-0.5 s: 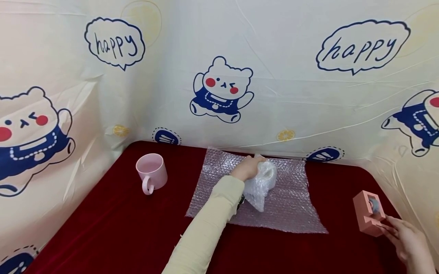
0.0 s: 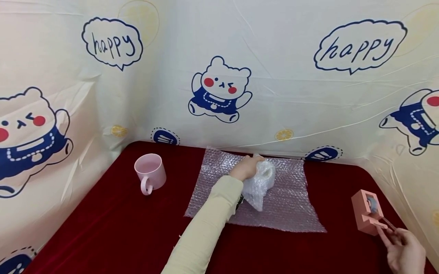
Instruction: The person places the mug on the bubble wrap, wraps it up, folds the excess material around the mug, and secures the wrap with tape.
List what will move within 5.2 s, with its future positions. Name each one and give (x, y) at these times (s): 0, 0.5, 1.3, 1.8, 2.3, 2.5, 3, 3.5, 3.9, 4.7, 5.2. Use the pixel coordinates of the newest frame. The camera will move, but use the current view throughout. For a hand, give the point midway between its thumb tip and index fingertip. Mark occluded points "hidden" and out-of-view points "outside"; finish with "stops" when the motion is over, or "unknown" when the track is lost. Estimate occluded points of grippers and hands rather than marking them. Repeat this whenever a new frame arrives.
strip of clear tape: hidden hidden hidden hidden hidden hidden hidden hidden hidden (401, 238) (343, 191)

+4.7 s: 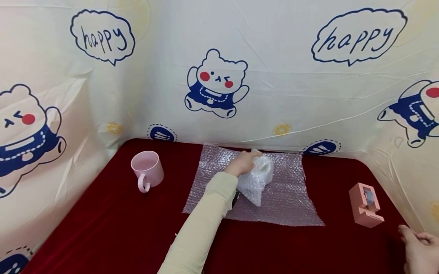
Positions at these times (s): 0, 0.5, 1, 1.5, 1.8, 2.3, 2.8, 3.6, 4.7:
strip of clear tape: (399, 231) (341, 185) (266, 166) (255, 163) (253, 162) hidden hidden (256, 161) (258, 161)
right hand: (403, 229) (343, 186) (264, 164) (249, 164) (247, 165) (245, 165) (246, 165) (252, 159) (255, 163)

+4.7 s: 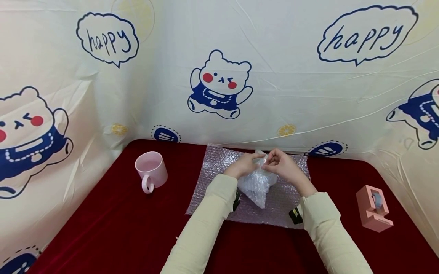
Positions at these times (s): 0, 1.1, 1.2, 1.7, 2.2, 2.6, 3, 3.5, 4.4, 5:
right hand: (259, 165) (263, 159) (263, 159) (263, 161) (263, 161) (263, 161) (263, 160) (263, 159) (262, 157) (265, 156)

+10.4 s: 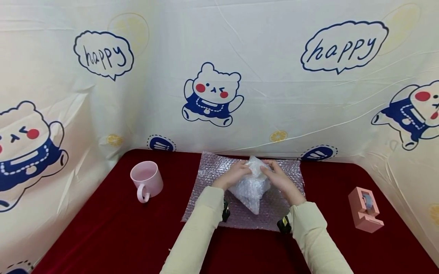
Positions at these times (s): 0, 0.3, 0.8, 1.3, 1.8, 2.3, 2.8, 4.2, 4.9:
white mug in bubble wrap: (251, 187) (251, 187) (254, 188) (254, 188) (253, 188) (253, 187) (250, 187) (252, 184) (278, 174)
left hand: (246, 172) (247, 173) (251, 170) (250, 167) (250, 169) (246, 163) (230, 160) (236, 166) (260, 159)
right hand: (255, 165) (257, 165) (259, 164) (257, 163) (258, 165) (262, 165) (264, 175) (258, 176) (281, 165)

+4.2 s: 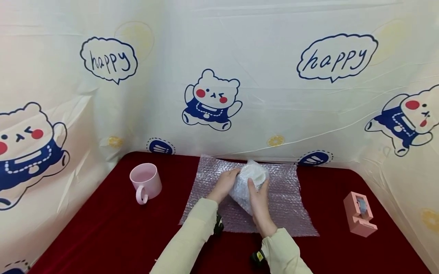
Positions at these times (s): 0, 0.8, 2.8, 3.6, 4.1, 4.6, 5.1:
white mug in bubble wrap: (250, 186) (275, 177) (321, 187) stops
left hand: (234, 169) (257, 163) (298, 182) (235, 172) (167, 173) (123, 187) (133, 191)
right hand: (255, 178) (277, 169) unknown

